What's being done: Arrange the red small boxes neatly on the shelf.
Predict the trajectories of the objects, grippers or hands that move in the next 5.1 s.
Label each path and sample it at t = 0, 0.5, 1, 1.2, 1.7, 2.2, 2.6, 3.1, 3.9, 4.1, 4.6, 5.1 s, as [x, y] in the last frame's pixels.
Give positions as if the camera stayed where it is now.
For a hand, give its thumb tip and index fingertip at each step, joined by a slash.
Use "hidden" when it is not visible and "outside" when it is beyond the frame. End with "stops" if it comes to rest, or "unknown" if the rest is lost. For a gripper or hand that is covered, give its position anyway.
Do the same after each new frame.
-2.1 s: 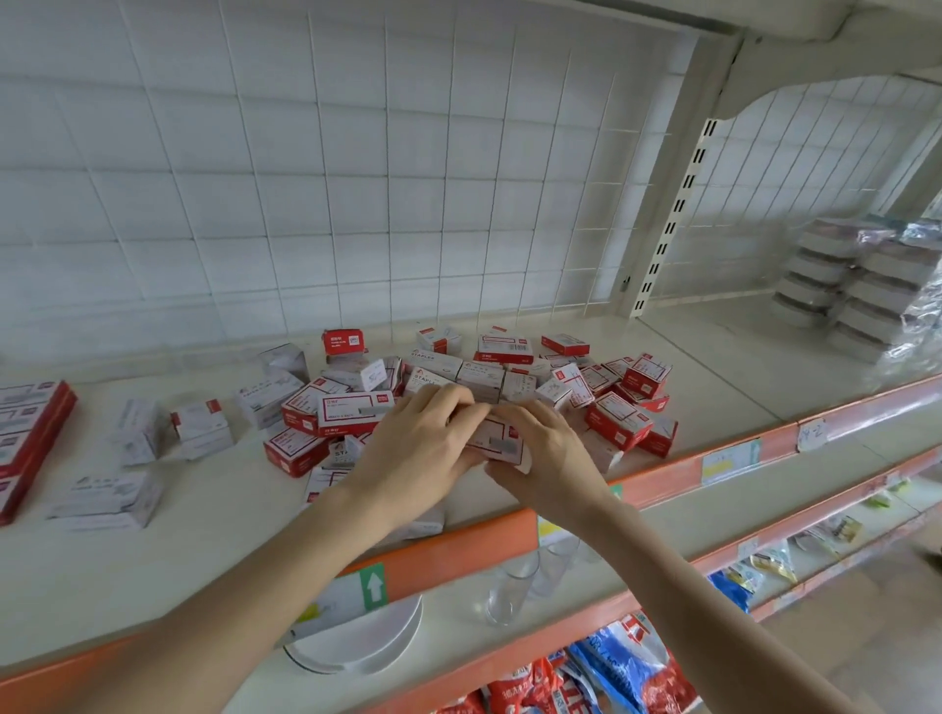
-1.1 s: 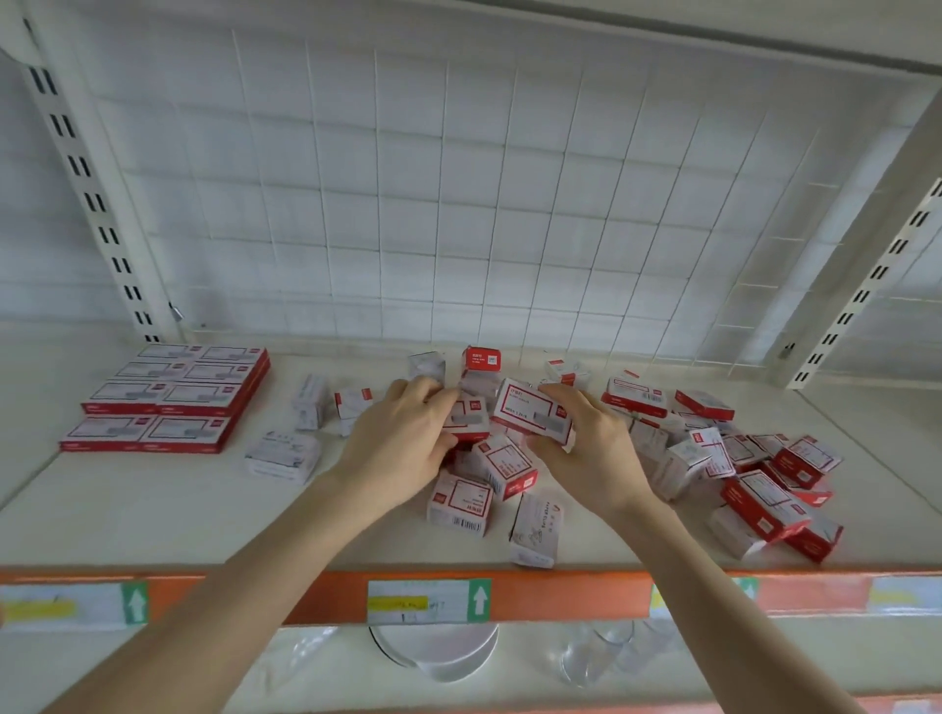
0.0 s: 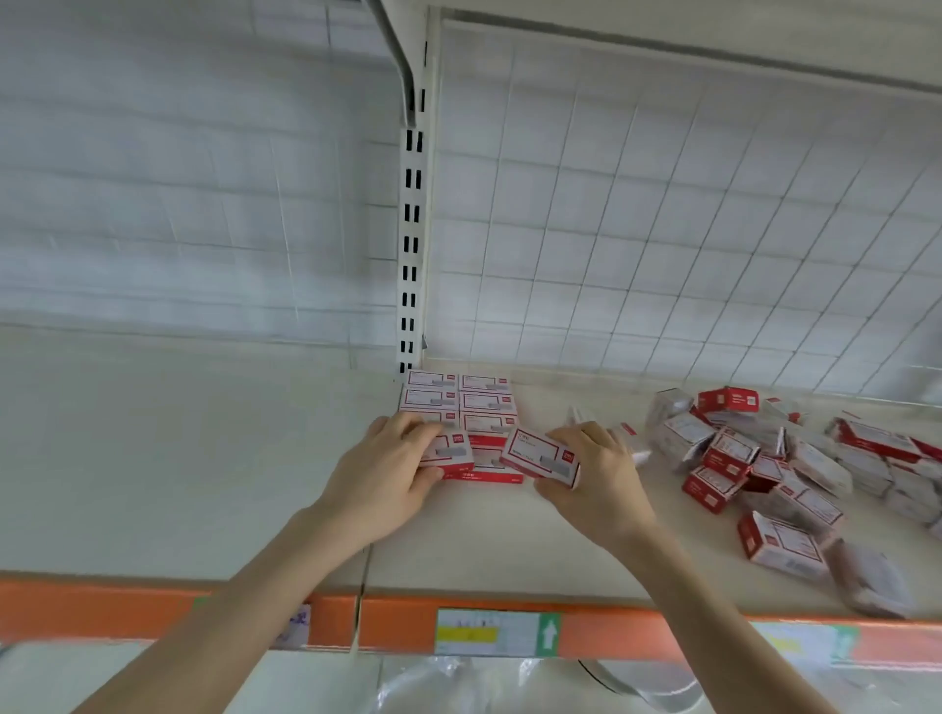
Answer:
flat red and white staple box: [542, 458] [521, 469] [521, 472] [516, 472] [512, 458] [498, 457] [495, 452] stops
flat red and white staple box: [443, 450] [434, 449] [437, 452] [436, 452] [435, 447] [431, 448] [433, 447] [431, 447] [424, 446] stops
left hand: [447, 453]/[454, 403] [431, 459]/[433, 418] [418, 478]/[422, 443] [426, 455]/[432, 421] [412, 497]/[412, 454] [436, 448]/[415, 400] [437, 446]/[420, 397] [432, 450]/[415, 404] [457, 475]/[444, 435] [521, 501]/[509, 457] [845, 568]/[789, 534] outside
right hand: [539, 480]/[544, 436] [513, 484]/[525, 440] [515, 489]/[527, 443] [513, 486]/[522, 439] [508, 472]/[513, 424] [495, 465]/[501, 429] [498, 457]/[502, 430] [497, 452]/[499, 425] [523, 461]/[530, 434] [586, 489]/[594, 460] [895, 574]/[877, 549] outside

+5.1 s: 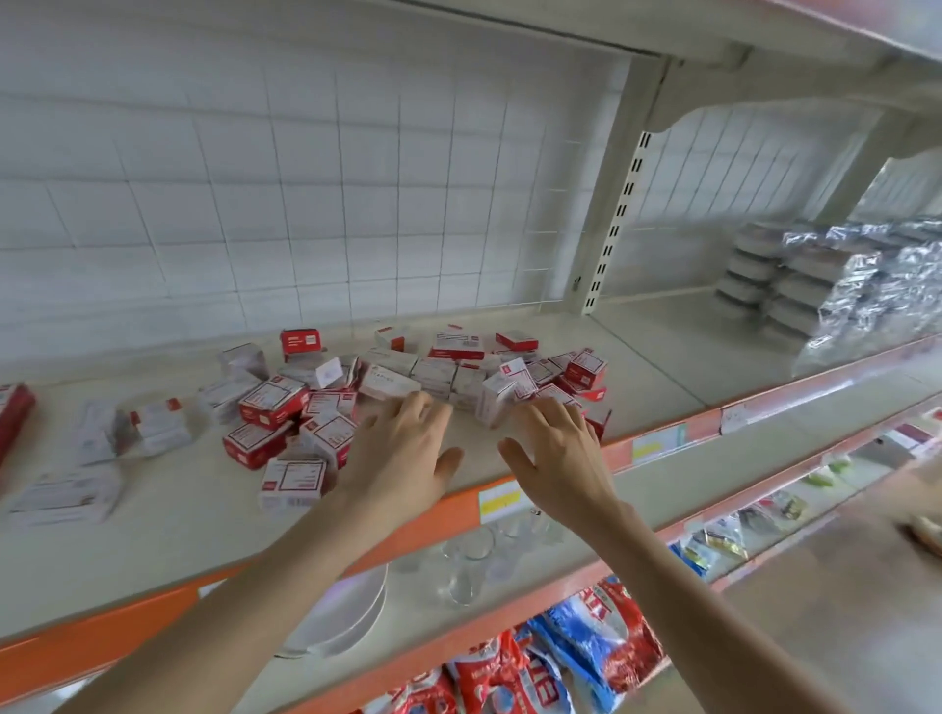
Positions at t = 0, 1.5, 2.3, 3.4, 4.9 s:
flat red and white staple box: [456, 346] [458, 351] [439, 386] [409, 393] [145, 555]
flat red and white staple box: [517, 340] hidden [488, 326] [449, 432] [207, 500]
left hand: [456, 451]/[440, 410] [463, 353]/[452, 327] [441, 378]/[426, 351] [407, 447]/[392, 397] [204, 526]/[169, 478]
right hand: [505, 438]/[507, 419] [500, 342]/[512, 335] [503, 327]/[493, 325] [462, 367]/[457, 373] [200, 480]/[202, 494]

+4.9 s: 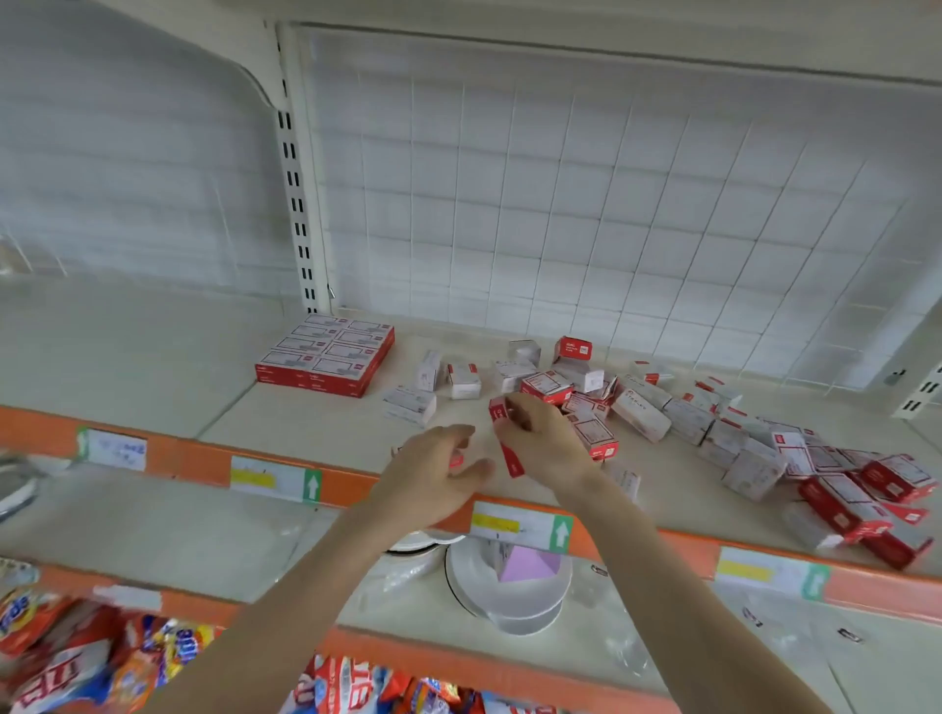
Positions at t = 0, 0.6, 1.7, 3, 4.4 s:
flat red and white staple box: [449, 461] hidden hidden [444, 451] [276, 395]
flat red and white staple box: [506, 437] [451, 426] [470, 427] [482, 424] [333, 412]
left hand: [492, 457]/[473, 415] [448, 438]/[441, 398] [442, 433]/[454, 424] [439, 445]/[428, 424] [254, 437]/[269, 407]
right hand: [499, 423]/[502, 432] [464, 429]/[457, 395] [449, 438]/[439, 424] [478, 436]/[476, 393] [314, 415]/[316, 403]

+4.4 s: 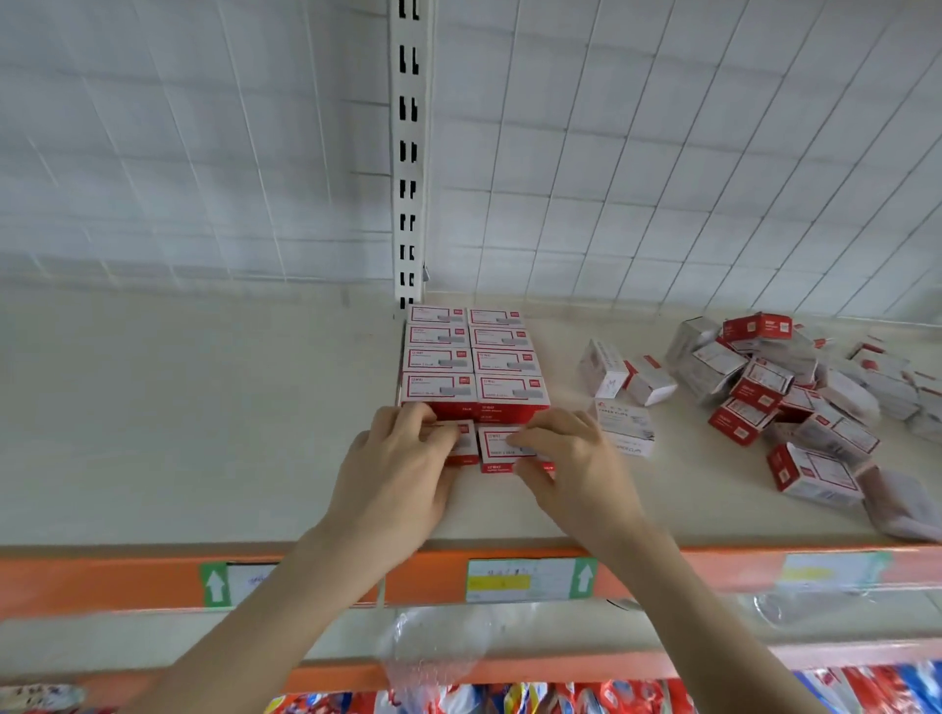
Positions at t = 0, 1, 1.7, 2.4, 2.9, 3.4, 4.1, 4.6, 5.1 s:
flat red and white staple box: [511, 446] [512, 433] [511, 431] [507, 435] [494, 434] [494, 434] hidden hidden hidden
left hand: [430, 503]/[439, 458] [475, 494]/[438, 462] [473, 493]/[435, 464] [506, 507]/[466, 474] [683, 477]/[658, 449] [909, 479]/[878, 459] outside outside outside
right hand: [518, 464]/[507, 444] [511, 451]/[507, 431] [509, 454]/[503, 430] [531, 461]/[522, 431] [690, 454]/[682, 425] [936, 475]/[930, 442] outside outside outside

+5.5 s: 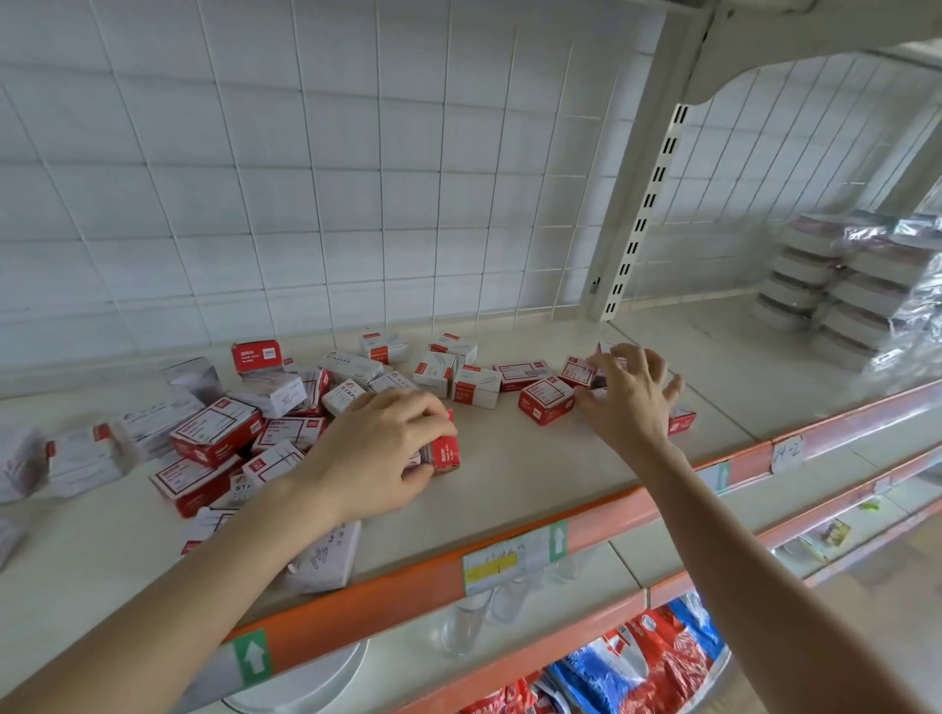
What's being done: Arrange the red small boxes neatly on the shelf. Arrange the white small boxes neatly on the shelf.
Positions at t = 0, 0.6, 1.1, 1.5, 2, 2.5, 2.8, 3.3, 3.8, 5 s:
flat red and white staple box: [523, 374] [523, 374] [523, 374] [523, 374] [523, 374] [507, 380] [494, 366] [464, 371] [215, 401] outside
small red and white box: [636, 422] [662, 415] stops
small red and white box: [608, 359] [629, 358] stops
small red and white box: [546, 399] [547, 406] [589, 414] [594, 399] hidden hidden hidden hidden hidden hidden
small white box: [417, 459] [408, 467] [401, 473] stops
small white box with red mark: [475, 386] [475, 386] hidden hidden hidden [468, 418] [470, 425] [470, 425] hidden hidden
left hand: [422, 485]/[444, 451] [505, 434]/[502, 403] [524, 417]/[502, 381] [502, 429]/[494, 399] [493, 402]/[489, 385] [470, 386]/[471, 371] [489, 388]/[485, 355] [460, 392]/[459, 346] [210, 423]/[200, 343] outside
right hand: [579, 386]/[589, 361] [529, 405]/[530, 374] [583, 416]/[566, 377] [573, 397]/[567, 369] [567, 383]/[557, 372] [507, 385]/[512, 363] [501, 366]/[494, 352] [457, 383]/[447, 347] [228, 430]/[205, 371] outside

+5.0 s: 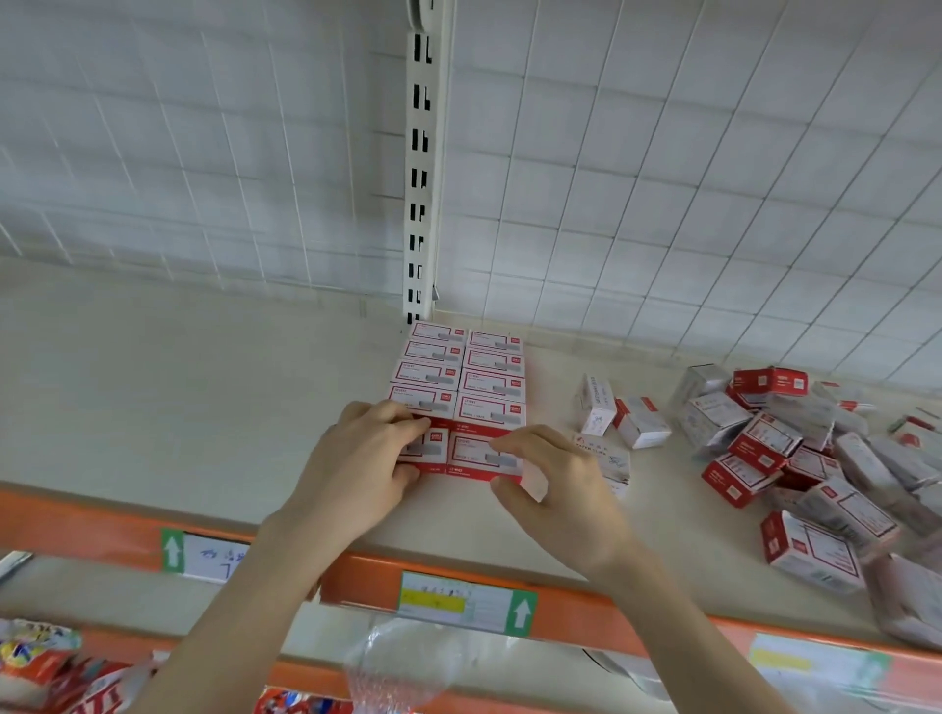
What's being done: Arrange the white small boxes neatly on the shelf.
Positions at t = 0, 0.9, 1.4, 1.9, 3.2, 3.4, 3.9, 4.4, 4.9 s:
flat red and white staple box: [412, 431] [421, 435] [422, 435] [393, 436] stops
white staples box: [605, 461] [605, 461] [605, 461] hidden hidden hidden [693, 465] [739, 491] hidden
small white box with red mark: [642, 423] [642, 423] [642, 423] [642, 423] [642, 423] [648, 423] [688, 441] [733, 458] hidden
small white box: [593, 405] [593, 405] [593, 405] [593, 405] [599, 395] [612, 395] hidden hidden hidden
small red and white box: [811, 552] [811, 552] [811, 552] [811, 552] [811, 511] [811, 505] [888, 509] outside hidden
white staples box: [907, 598] [907, 598] [907, 598] [907, 598] [907, 598] outside outside outside outside
small red and white box: [767, 442] [767, 442] [767, 442] [767, 442] [767, 442] [767, 442] [767, 442] [792, 455] [843, 475]
small red and white box: [739, 476] [739, 476] [739, 476] [739, 476] [739, 476] [739, 476] [741, 477] [769, 489] [817, 506]
left hand: [421, 446]/[436, 393] [401, 480]/[423, 440] [402, 480]/[417, 431] [489, 504]/[493, 457] [685, 475]/[639, 370] [696, 476]/[647, 383] [767, 493]/[683, 395] [826, 517]/[718, 411] [876, 517]/[779, 417]
right hand: [495, 476]/[484, 447] [492, 478]/[482, 449] [495, 480]/[484, 451] [553, 480]/[540, 459] [769, 519]/[761, 450] [800, 529]/[817, 451] [924, 531]/[887, 504] outside/[930, 497] [934, 486]/[918, 456]

